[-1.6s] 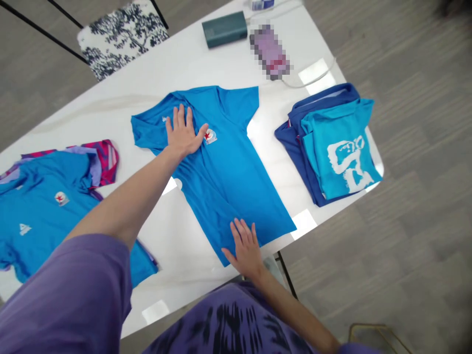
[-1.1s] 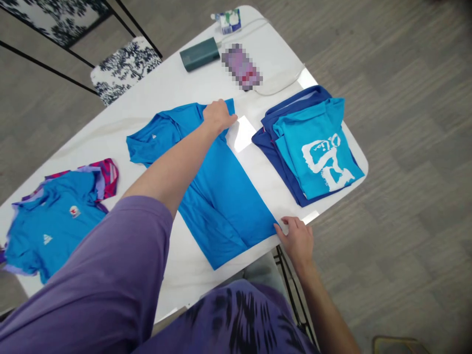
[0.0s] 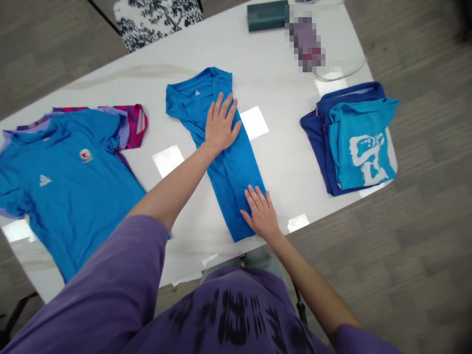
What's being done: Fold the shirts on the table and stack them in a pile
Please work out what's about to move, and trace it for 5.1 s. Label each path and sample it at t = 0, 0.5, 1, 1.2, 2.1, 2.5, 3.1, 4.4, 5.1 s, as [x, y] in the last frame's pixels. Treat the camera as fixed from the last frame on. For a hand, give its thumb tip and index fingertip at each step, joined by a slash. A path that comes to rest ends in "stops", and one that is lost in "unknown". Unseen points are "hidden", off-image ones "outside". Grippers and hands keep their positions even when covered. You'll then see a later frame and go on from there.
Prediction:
blue T-shirt with star badge: [227, 159] [232, 172] [232, 165] [232, 169] [234, 204] [224, 162] [228, 164] [307, 234] [349, 149]
left hand: [242, 121]/[235, 105] [241, 156]/[235, 134] [242, 274]/[247, 264] [244, 267]/[239, 254] [214, 347]/[218, 334] [154, 154]/[158, 145] [208, 144]/[199, 128] outside/[285, 322] [357, 126]/[335, 118]
right hand: [244, 211]/[244, 193] [243, 212]/[241, 191] [292, 250]/[282, 245] [283, 253]/[279, 239] [292, 305]/[287, 308] [229, 125]/[227, 111] [217, 145]/[216, 129] outside [418, 104]/[418, 83]

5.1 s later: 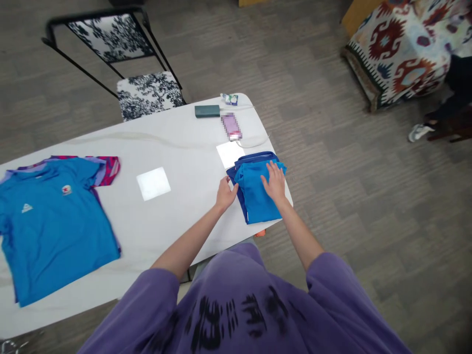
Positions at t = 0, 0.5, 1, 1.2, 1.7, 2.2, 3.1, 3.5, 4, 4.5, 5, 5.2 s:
blue T-shirt with star badge: [55, 228] [55, 228] [55, 228] [55, 228] [54, 231] [55, 231] [143, 208] [177, 196] [175, 193] [163, 184] [169, 189] [170, 196]
left hand: [237, 184]/[230, 178] [180, 271]/[172, 269] unknown
right hand: [263, 176]/[267, 164] [248, 183]/[250, 177] [189, 208]/[197, 197] [128, 229]/[145, 226] [68, 189]/[76, 186] [61, 169]/[69, 168] [171, 143]/[176, 145] [192, 144]/[195, 140] [157, 151]/[163, 137] [160, 163]/[162, 147] [191, 211]/[192, 195] [193, 224]/[194, 209]

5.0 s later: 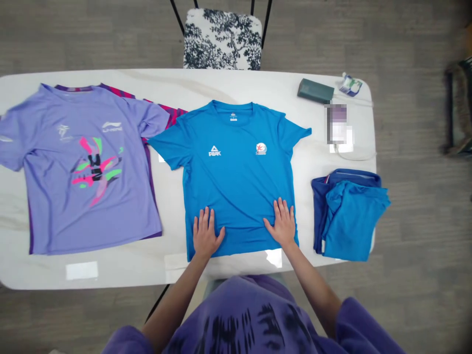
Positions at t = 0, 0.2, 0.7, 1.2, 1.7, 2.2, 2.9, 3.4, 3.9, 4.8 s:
blue T-shirt with star badge: [237, 179] [239, 190] [240, 200] [242, 192] [234, 239] hidden [251, 164] [247, 174] [241, 195] [241, 187]
left hand: [223, 229]/[212, 208] [223, 239]/[216, 216] [200, 168]/[196, 158] [207, 116]/[204, 114] [162, 159]/[171, 153] unknown
right hand: [265, 219]/[269, 198] [268, 240]/[270, 219] [271, 178]/[267, 172] [277, 115]/[275, 114] [323, 170]/[311, 168] unknown

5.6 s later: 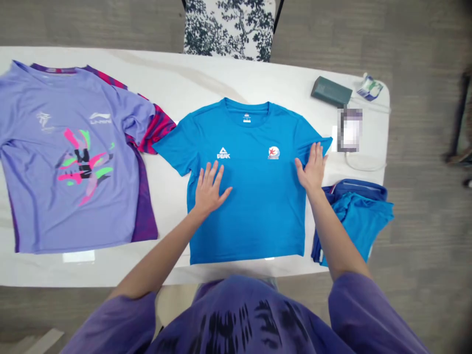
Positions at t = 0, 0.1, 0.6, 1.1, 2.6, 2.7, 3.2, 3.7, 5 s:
blue T-shirt with star badge: [247, 183] [246, 184] [247, 186] [248, 195] [245, 192] [245, 193] [242, 204] [270, 205] [266, 201]
left hand: [232, 184]/[223, 159] [231, 194]/[223, 171] [226, 238]/[220, 221] [227, 254]/[224, 230] unknown
right hand: [296, 157]/[312, 141] [295, 161]/[311, 145] [268, 235]/[278, 215] [272, 245]/[279, 229] [190, 278]/[187, 279] [190, 279]/[187, 281] [193, 293]/[186, 289] [259, 279]/[253, 268] [223, 227]/[235, 211]

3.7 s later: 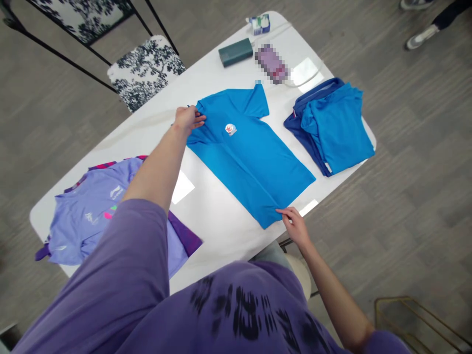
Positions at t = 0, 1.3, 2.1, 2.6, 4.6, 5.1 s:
blue T-shirt with star badge: [249, 157] [247, 159] [242, 156] [241, 154] [239, 165] [234, 164]
left hand: [197, 100]/[198, 109] [187, 136]/[182, 130] [213, 117]/[210, 108] [224, 114]/[219, 104] unknown
right hand: [284, 214]/[276, 211] [234, 199]/[231, 182] [230, 191]/[227, 175] [230, 192]/[227, 176] [284, 216]/[281, 216] [255, 192]/[250, 177]

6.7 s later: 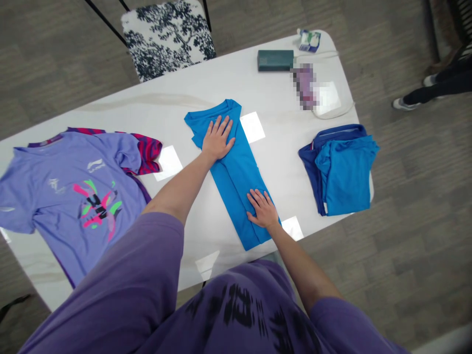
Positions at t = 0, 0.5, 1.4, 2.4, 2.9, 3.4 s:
blue T-shirt with star badge: [236, 175] [244, 189] [243, 201] [230, 172] [232, 168] [234, 171]
left hand: [237, 140]/[233, 122] [244, 228]/[242, 211] [258, 271]/[254, 264] [207, 151]/[203, 140] [225, 156]/[218, 140] [209, 151]/[204, 148]
right hand: [248, 212]/[247, 196] [252, 217]/[254, 198] [277, 250]/[276, 239] [235, 141]/[230, 127] [232, 153]/[228, 135] [243, 140]/[243, 137]

